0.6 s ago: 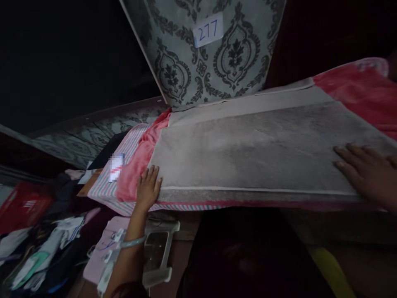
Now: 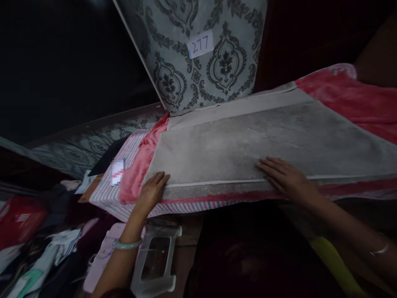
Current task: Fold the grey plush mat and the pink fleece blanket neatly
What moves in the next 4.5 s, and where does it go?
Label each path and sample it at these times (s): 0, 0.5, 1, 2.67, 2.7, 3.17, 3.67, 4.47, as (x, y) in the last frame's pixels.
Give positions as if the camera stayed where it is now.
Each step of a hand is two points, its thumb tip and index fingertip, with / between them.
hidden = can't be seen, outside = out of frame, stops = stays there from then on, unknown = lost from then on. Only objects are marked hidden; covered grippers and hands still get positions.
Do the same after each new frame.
grey plush mat: (242, 147) (241, 149) (241, 149) (237, 153) (237, 153) (234, 152) (227, 153) (228, 154)
left hand: (161, 184)/(169, 176) (159, 182)/(166, 179) (158, 186)/(165, 183) (155, 197)/(158, 193) (158, 197)/(161, 194) (155, 185)/(154, 192) (167, 171)/(160, 160) (188, 141)/(185, 136)
right hand: (268, 176)/(256, 165) (278, 174)/(258, 167) (278, 179)/(262, 174) unknown

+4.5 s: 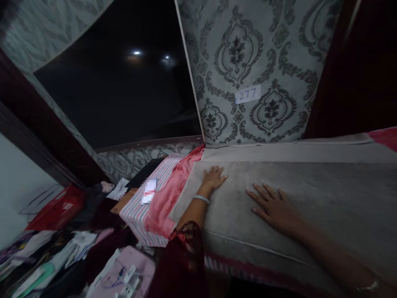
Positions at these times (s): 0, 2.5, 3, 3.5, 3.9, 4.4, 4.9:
left hand: (226, 176)/(222, 168) (220, 166)/(217, 164) (239, 173)/(234, 166) (202, 168)/(198, 166) (229, 200)/(225, 185) (199, 195)/(194, 185) (224, 219)/(223, 202)
right hand: (251, 208)/(246, 192) outside (280, 187)/(278, 175) unknown

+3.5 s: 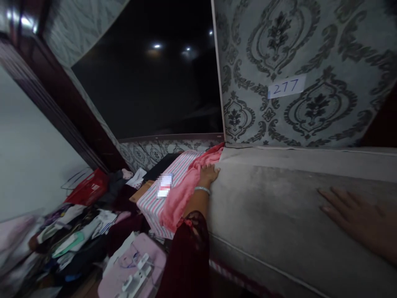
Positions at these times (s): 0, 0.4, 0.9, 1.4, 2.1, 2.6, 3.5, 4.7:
grey plush mat: (301, 219) (301, 219) (301, 219) (301, 219) (301, 219) (350, 231) hidden (383, 230)
left hand: (220, 168)/(215, 164) (251, 208)/(246, 190) (216, 197)/(211, 185) (244, 229)/(244, 209) (230, 254)/(229, 245) (221, 241)/(220, 236) unknown

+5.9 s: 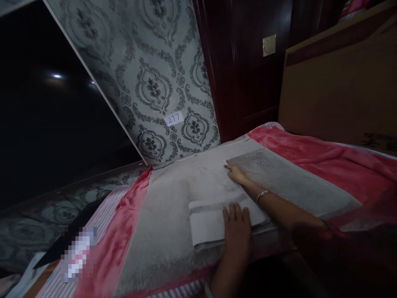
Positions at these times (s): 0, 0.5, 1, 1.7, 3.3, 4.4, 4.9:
grey plush mat: (248, 190) (252, 191) (253, 191) (254, 191) (216, 204) (220, 203) (208, 203)
left hand: (244, 224)/(245, 208) (250, 230)/(252, 211) (255, 241)/(265, 224) (201, 218)/(189, 206) (171, 207)/(168, 203) (213, 182)/(210, 174) (231, 223)/(227, 204)
right hand: (229, 172)/(223, 165) (227, 174)/(226, 165) (238, 187)/(235, 176) (242, 194)/(239, 182) (194, 263)/(187, 231) (269, 178)/(262, 179) (212, 165)/(205, 164)

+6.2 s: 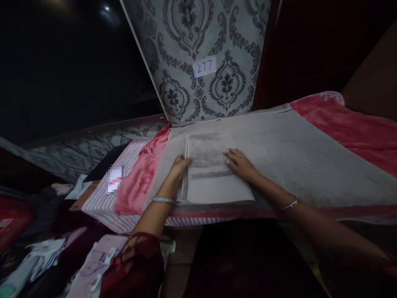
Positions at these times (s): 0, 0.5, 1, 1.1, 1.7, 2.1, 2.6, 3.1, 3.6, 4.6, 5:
left hand: (193, 160)/(187, 153) (190, 161)/(187, 151) (192, 134)/(189, 134) (189, 133)/(190, 133) (189, 136)/(191, 136) (187, 138)/(190, 136) (188, 138)/(190, 136) (186, 146)/(186, 148) (186, 152)/(186, 153) (211, 186)/(203, 166) (205, 186)/(204, 171)
right hand: (224, 162)/(222, 154) (221, 181)/(216, 168) (220, 183)/(213, 170) (220, 184)/(213, 170) (222, 131)/(216, 129) (222, 136)/(220, 137) (211, 143)/(212, 137) (211, 142)/(213, 135) (212, 141)/(213, 135) (204, 140)/(202, 137) (199, 158)/(191, 154)

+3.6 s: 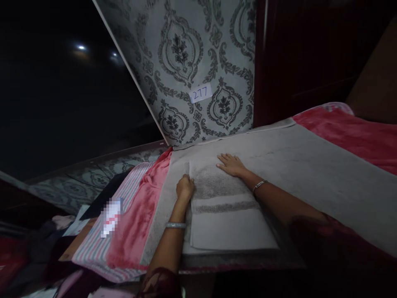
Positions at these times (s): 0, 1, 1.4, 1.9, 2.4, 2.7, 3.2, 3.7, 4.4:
left hand: (190, 180)/(190, 180) (222, 222)/(210, 197) (215, 224)/(212, 204) (227, 242)/(220, 213) (219, 236)/(217, 211) (253, 251)/(251, 218) (266, 260)/(266, 227) (236, 252)/(234, 222) (219, 245)/(208, 222)
right hand: (217, 164)/(217, 156) (209, 163)/(206, 158) (205, 186)/(195, 181) (195, 170)/(190, 165) (201, 162)/(197, 155) (223, 179)/(215, 170) (219, 160)/(215, 157) (210, 178)/(203, 171) (186, 176)/(183, 174)

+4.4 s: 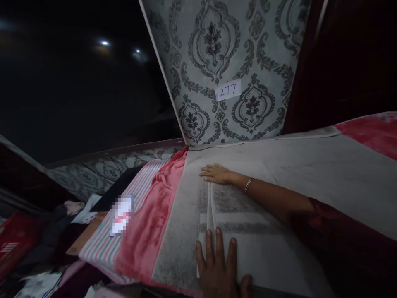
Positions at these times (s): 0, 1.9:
grey plush mat: (239, 217) (239, 205)
right hand: (203, 179)/(199, 176) (310, 198)/(293, 194)

